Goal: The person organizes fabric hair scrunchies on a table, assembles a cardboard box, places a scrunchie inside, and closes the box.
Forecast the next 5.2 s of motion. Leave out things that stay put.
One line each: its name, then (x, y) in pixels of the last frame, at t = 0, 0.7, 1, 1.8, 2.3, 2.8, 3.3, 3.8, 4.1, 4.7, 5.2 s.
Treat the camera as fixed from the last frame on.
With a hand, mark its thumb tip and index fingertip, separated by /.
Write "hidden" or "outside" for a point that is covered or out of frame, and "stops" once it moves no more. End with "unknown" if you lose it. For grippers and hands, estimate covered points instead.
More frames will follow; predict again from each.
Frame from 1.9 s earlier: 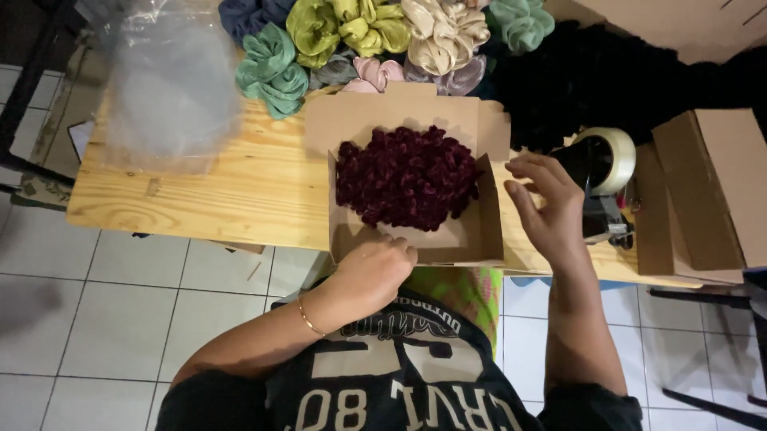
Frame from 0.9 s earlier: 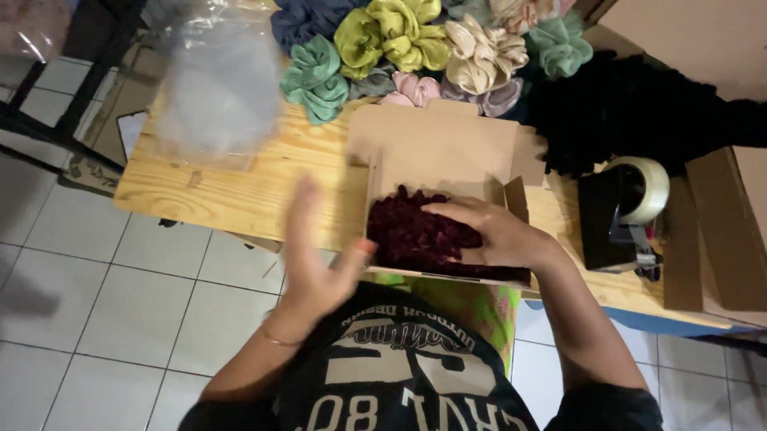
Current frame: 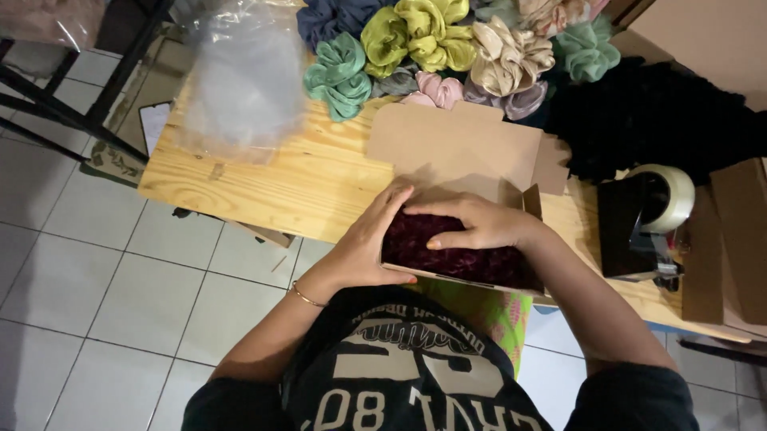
brown cardboard mailer box: (461, 215) (468, 221) (472, 229) (463, 218) (468, 223) (478, 223) (474, 220) (477, 231) (478, 236) (482, 235) (492, 241)
bunch of maroon scrunchies: (455, 249) (462, 241) (462, 252) (455, 247) (458, 234) (469, 235) (465, 232) (470, 233) (471, 239) (468, 253) (476, 267)
left hand: (419, 282)/(415, 184) (417, 286)/(424, 205) (419, 296)/(428, 218) (398, 209)/(406, 190) (410, 180)/(395, 171) (415, 182)/(392, 178) (411, 188)/(397, 183) (411, 204)/(406, 187) (411, 208)/(408, 174) (419, 209)/(414, 190) (419, 288)/(427, 208)
right hand: (430, 241)/(404, 208) (558, 232)/(533, 203) (516, 254)/(529, 214) (541, 233)/(556, 204) (555, 226)/(601, 227) (579, 231)/(574, 233) (549, 231)/(567, 211) (539, 243)/(565, 217) (539, 249)/(568, 217) (536, 251)/(557, 214) (576, 268)/(568, 219)

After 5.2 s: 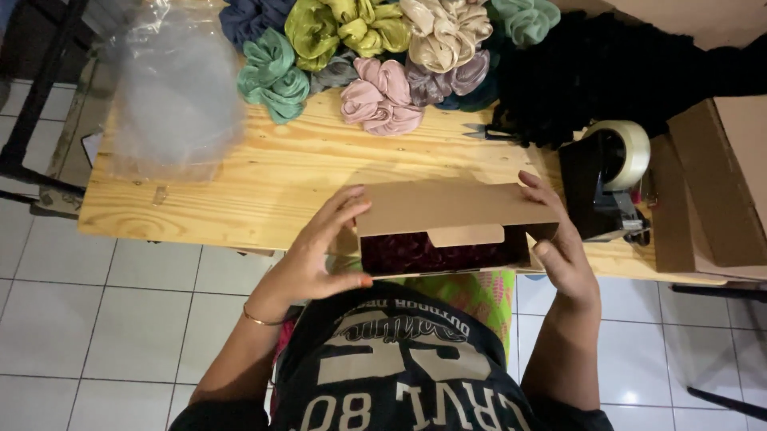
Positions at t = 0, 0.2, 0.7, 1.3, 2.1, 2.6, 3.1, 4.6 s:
brown cardboard mailer box: (446, 225) (446, 222) (445, 193) (441, 193) (440, 191) (441, 190) (440, 188) (442, 182)
bunch of maroon scrunchies: (437, 253) (416, 255) hidden hidden hidden hidden hidden hidden
left hand: (376, 286)/(372, 202) (385, 284)/(375, 209) (397, 226)/(403, 191) (401, 223)/(393, 203) (419, 224)/(428, 213) (413, 225)/(408, 220) (412, 223)/(405, 217) (417, 214)/(407, 161)
right hand: (535, 239)/(524, 189) (534, 235)/(519, 197) (478, 236)/(487, 184) (443, 240)/(432, 180) (437, 230)/(416, 193) (438, 225)/(419, 189) (430, 223)/(415, 189) (464, 229)/(484, 180)

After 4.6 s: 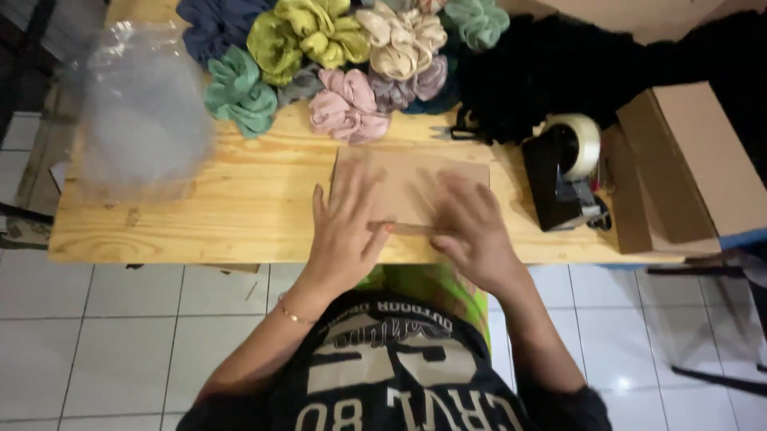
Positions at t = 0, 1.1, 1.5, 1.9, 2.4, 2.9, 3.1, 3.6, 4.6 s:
brown cardboard mailer box: (411, 192) (429, 202) outside (740, 138) (755, 160) (740, 161) (712, 160) stops
flat unfolded cardboard sheet: (617, 17) (617, 17) (617, 17) (617, 17) (617, 17) (617, 17) (617, 17) (617, 17) outside
left hand: (389, 223)/(376, 174) (310, 202)/(317, 173) (324, 202)/(322, 178) (326, 208)/(321, 180) (339, 204)/(330, 182) (337, 214)/(337, 196) (339, 212)/(342, 195) (353, 220)/(359, 199) (336, 233)/(350, 215)
right hand: (436, 235)/(451, 187) (487, 254)/(517, 195) (760, 215)/outside (706, 220)/outside (690, 234)/outside (683, 241)/outside (684, 235)/outside (548, 35)/(538, 25) outside

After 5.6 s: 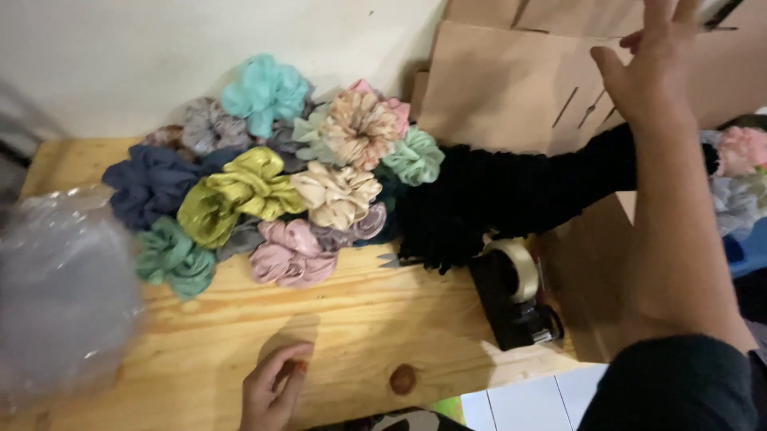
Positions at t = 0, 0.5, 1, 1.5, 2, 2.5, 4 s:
pink satin scrunchie: (292, 253) (292, 253) (292, 253) (292, 253) (292, 253) (288, 253) (324, 254)
black thread snips: (403, 260) (403, 260) (396, 273) (385, 305) (400, 289) (404, 207) (344, 249)
flat unfolded cardboard sheet: (527, 78) (513, 118) stops
left hand: (302, 365)/(308, 349) (306, 376)/(314, 360) (304, 384)/(312, 366) (304, 382)/(312, 366) (303, 371)/(307, 352) (310, 266)/(318, 247) (313, 269)/(306, 253)
right hand: (596, 45)/outside (406, 286)/(398, 269) (394, 312)/(383, 285) (388, 314)/(376, 292) (405, 300)/(401, 287) (385, 219)/(387, 196) (318, 259)/(318, 243)

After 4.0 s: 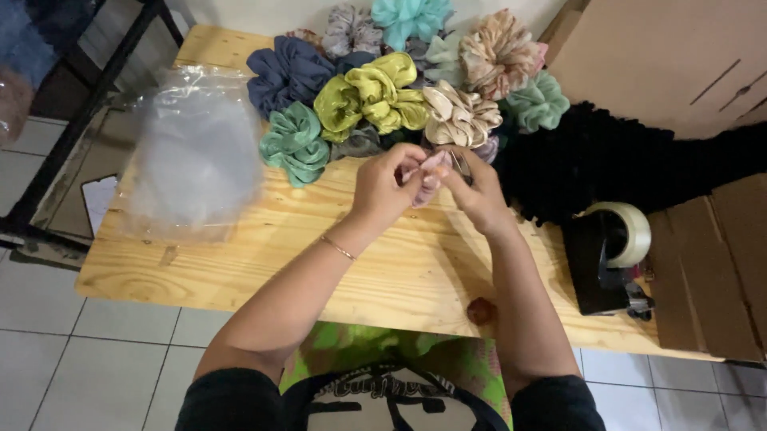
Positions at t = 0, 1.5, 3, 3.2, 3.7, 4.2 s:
pink satin scrunchie: (428, 175) (440, 184) (410, 150) (404, 151) (420, 167) (418, 167)
black thread snips: (460, 165) (491, 156) (451, 186) (448, 172) (445, 191) (445, 191)
left hand: (426, 177)/(427, 157) (443, 194)/(437, 136) (413, 158)/(385, 110) (416, 162)/(383, 103) (433, 188)/(426, 128) (428, 187)/(418, 126)
right hand: (438, 166)/(438, 153) (460, 165)/(459, 154) (419, 189)/(420, 180) (465, 174)/(437, 158) (440, 192)/(425, 173) (437, 189)/(422, 173)

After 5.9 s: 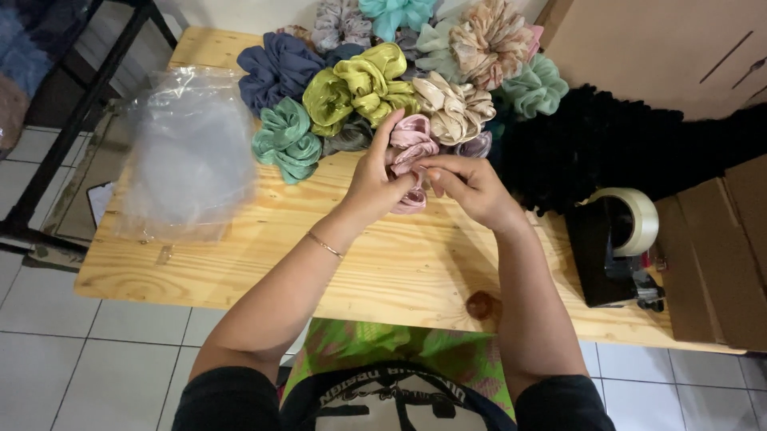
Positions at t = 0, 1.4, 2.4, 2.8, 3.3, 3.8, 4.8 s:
pink satin scrunchie: (411, 162) (409, 163) (410, 165) (416, 170) (417, 184) (409, 163) (408, 158)
black thread snips: (431, 176) (440, 170) (441, 158) (467, 144) (448, 177) (451, 171) (441, 183)
left hand: (417, 174)/(407, 105) (420, 175)/(410, 115) (411, 170)/(413, 135) (413, 175)/(417, 148) (416, 157)/(423, 134) (412, 172)/(408, 122) (406, 152)/(417, 134)
right hand: (431, 171)/(416, 160) (428, 168)/(419, 151) (435, 156)/(425, 145) (449, 150)/(452, 126) (423, 178)/(419, 163) (429, 172)/(422, 148) (421, 184)/(410, 168)

